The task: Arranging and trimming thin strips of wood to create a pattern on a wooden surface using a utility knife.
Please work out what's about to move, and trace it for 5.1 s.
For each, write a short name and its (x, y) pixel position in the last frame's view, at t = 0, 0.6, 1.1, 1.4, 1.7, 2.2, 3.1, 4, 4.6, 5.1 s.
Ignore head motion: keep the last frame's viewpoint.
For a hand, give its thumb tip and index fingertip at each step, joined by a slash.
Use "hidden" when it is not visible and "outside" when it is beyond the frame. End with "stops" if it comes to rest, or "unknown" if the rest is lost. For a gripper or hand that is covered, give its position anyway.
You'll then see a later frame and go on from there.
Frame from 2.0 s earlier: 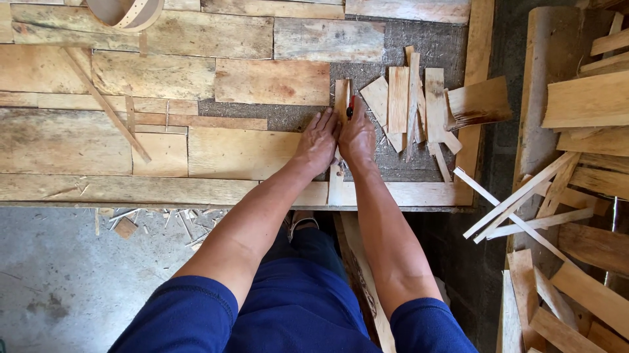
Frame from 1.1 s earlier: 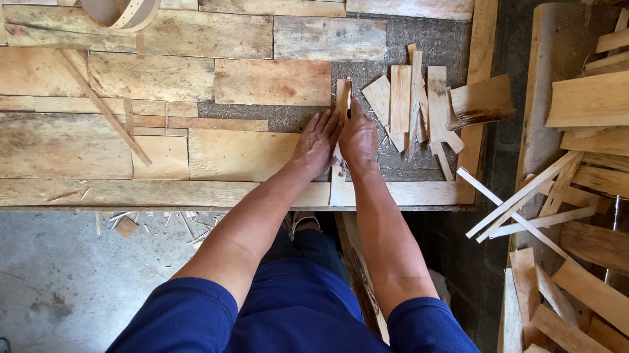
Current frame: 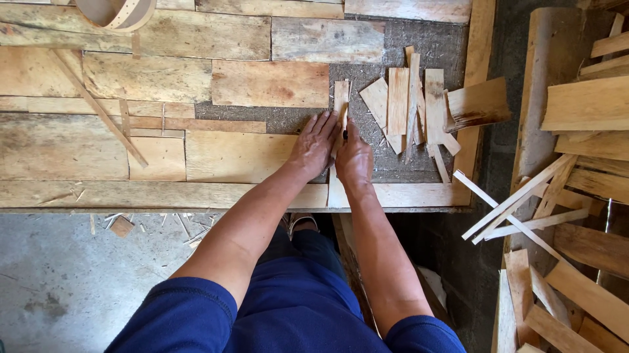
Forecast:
red utility knife: (346, 129) (345, 146) (351, 161) (352, 126) (348, 108) (346, 109) (346, 123) (350, 140) (346, 145) (343, 153)
left hand: (332, 157)/(340, 120) (325, 148)/(338, 119) (333, 158)/(339, 120) (333, 162)/(338, 122) (334, 162)/(337, 121) (333, 160)/(338, 121) (331, 159)/(338, 120) (325, 162)/(338, 125) (322, 150)/(339, 123) (317, 152)/(339, 122)
right hand: (343, 139)/(351, 119) (344, 162)/(352, 140) (358, 170)/(357, 151) (360, 137)/(361, 113) (351, 123)/(357, 100) (349, 123)/(354, 98) (346, 133)/(350, 117) (353, 155)/(357, 130) (349, 156)/(351, 135) (342, 166)/(349, 143)

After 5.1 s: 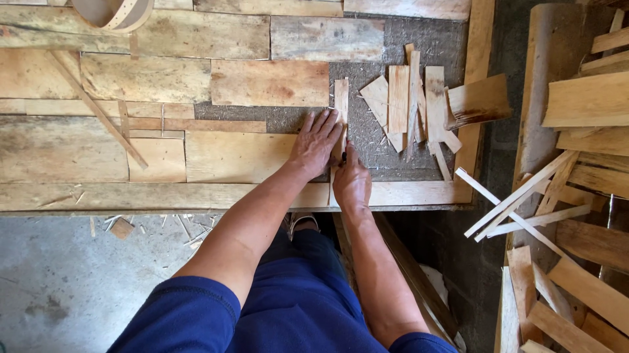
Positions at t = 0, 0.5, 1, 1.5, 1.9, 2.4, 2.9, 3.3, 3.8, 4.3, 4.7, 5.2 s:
red utility knife: (345, 152) (345, 163) (360, 186) (361, 194) (363, 192) (363, 194) (368, 153) (357, 127) (354, 129) (351, 141) (364, 154) (357, 155)
narrow knotted wood strip: (338, 143) (339, 142) (340, 142) (342, 141) (341, 139) (347, 98) stops
left hand: (319, 152)/(341, 121) (328, 157)/(340, 121) (337, 161)/(342, 119) (336, 165)/(327, 160) (337, 168)/(334, 163) (339, 128)/(336, 121) (337, 146)/(345, 122) (334, 139)/(345, 122) (332, 139)/(348, 119) (330, 136)/(349, 118) (339, 151)/(347, 119) (344, 134)/(346, 122)
right hand: (344, 166)/(351, 142) (347, 178)/(352, 153) (355, 194)/(363, 185) (349, 200)/(360, 201) (354, 197)/(360, 199) (354, 197)/(359, 199) (368, 166)/(379, 141) (364, 141)/(364, 116) (357, 142)/(362, 121) (350, 157)/(355, 138) (367, 169)/(370, 146) (362, 170)/(365, 148)

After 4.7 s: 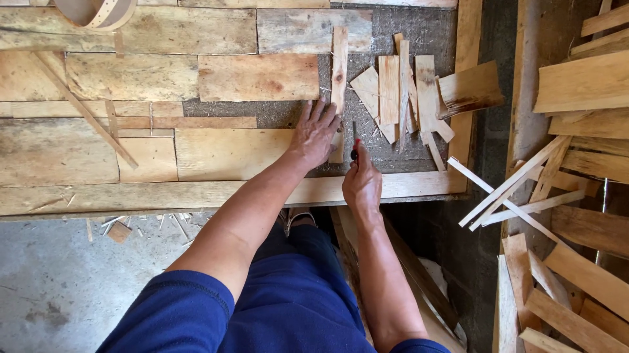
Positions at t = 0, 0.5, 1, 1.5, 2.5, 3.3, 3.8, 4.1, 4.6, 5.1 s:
red utility knife: (355, 149) (347, 151) (344, 150) (345, 158) (346, 159) (344, 169) (343, 181) (344, 188) (386, 150) (411, 120)
narrow knotted wood strip: (338, 95) (339, 96) (339, 96) (341, 96) (342, 98) (344, 97) (344, 97) (344, 97) (343, 93) (358, 83)
left hand: (330, 146)/(338, 115) (334, 130)/(337, 118) (331, 135)/(337, 117) (336, 135)/(337, 125) (340, 155)/(341, 115) (342, 155)/(341, 117) (341, 156)/(342, 118) (342, 156)/(342, 117) (343, 132)/(332, 117) (352, 129)/(347, 121)
right hand: (358, 164)/(361, 141) (353, 166)/(356, 143) (350, 163)/(352, 141) (345, 176)/(353, 152) (352, 173)/(356, 151) (347, 185)/(352, 163) (345, 196)/(351, 174) (347, 205)/(352, 182) (380, 164)/(398, 145) (402, 146)/(426, 117)

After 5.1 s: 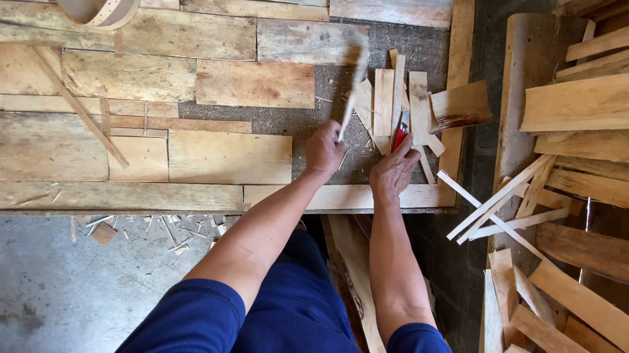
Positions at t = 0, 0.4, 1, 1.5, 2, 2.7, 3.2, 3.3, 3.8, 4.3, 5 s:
narrow knotted wood strip: (351, 98) (344, 122) (212, 147) (176, 179) (175, 174) (200, 180) (213, 181) (215, 181) (214, 175) (210, 174) (195, 175)
small bunch of wood slivers: hidden hidden (336, 148) (336, 148) (331, 141) (322, 140) (329, 127) (329, 125) (334, 138) (345, 139) (345, 126)
left hand: (343, 142)/(339, 134) (313, 161)/(313, 154) (216, 198)/(209, 193) (201, 202)/(192, 200) (205, 195)/(196, 196) (225, 204)/(217, 203) (233, 204)/(227, 202) (235, 203)/(228, 201) (236, 197)/(228, 195) (231, 194)/(224, 194) (222, 195)/(216, 195)
right hand: (391, 161)/(415, 134) (385, 135)/(398, 123) (358, 99)/(362, 95) (356, 96)/(359, 85) (327, 149)/(328, 150) (308, 158)/(310, 153) (325, 153)/(324, 143) (328, 150)/(327, 138) (324, 139)/(326, 142) (339, 141)/(339, 143) (338, 137)/(342, 135)

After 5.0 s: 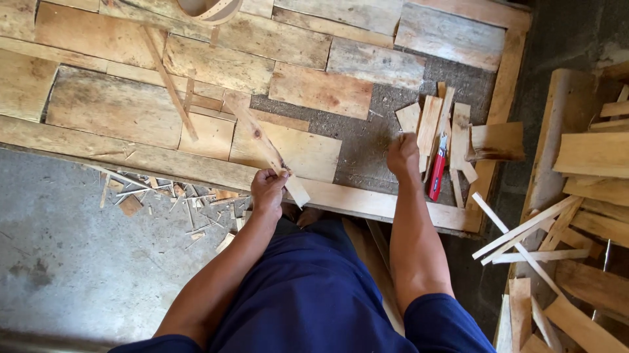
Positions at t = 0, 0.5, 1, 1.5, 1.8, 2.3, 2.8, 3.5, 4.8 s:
narrow knotted wood strip: (267, 149) (236, 156) (213, 161) (159, 185) (135, 185) (119, 226) (71, 243) (148, 129) (302, 108)
small bunch of wood slivers: (395, 140) (383, 107) (379, 90) (382, 87) (273, 116) (211, 98) hidden hidden hidden
left hand: (286, 173)/(279, 171) (260, 178)/(251, 179) (243, 181)/(235, 183) (198, 196)/(186, 198) (179, 193)/(164, 197) (161, 232)/(148, 235) (117, 240)/(105, 246) (187, 164)/(200, 152) (243, 118)/(244, 100)
right hand: (397, 142)/(399, 142) (380, 111)/(387, 108) (380, 99)/(389, 92) (368, 97)/(379, 98) (269, 127)/(267, 129) (204, 99)/(203, 97) (189, 116)/(190, 118) (171, 158)/(175, 139) (305, 108)/(304, 102)

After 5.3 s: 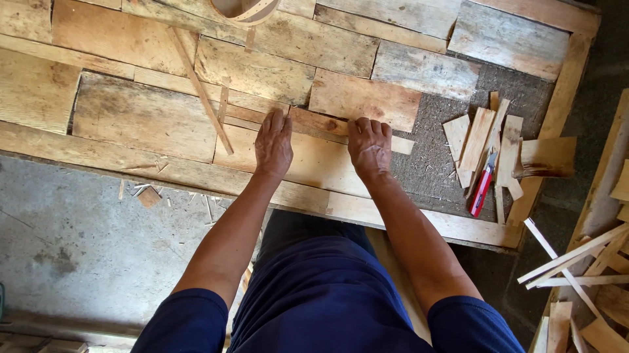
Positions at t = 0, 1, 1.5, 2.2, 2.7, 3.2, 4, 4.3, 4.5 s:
red utility knife: (484, 187) (484, 187) (484, 187) (484, 187) (484, 187) (484, 187) (484, 187) (480, 177) (472, 176)
left hand: (283, 133)/(287, 115) (285, 131)/(288, 115) (284, 133)/(287, 114) (286, 132)/(287, 114) (286, 133)/(286, 115) (287, 133)/(286, 115) (254, 139)/(254, 134) (224, 198)/(228, 198) (229, 225)/(230, 223)
right hand: (356, 132)/(353, 123) (409, 148)/(411, 145) (406, 146)/(410, 144) (404, 147)/(408, 144) (403, 147)/(408, 144) (403, 150)/(410, 143) (422, 160)/(432, 153) (456, 182)/(485, 174) (459, 186)/(478, 176)

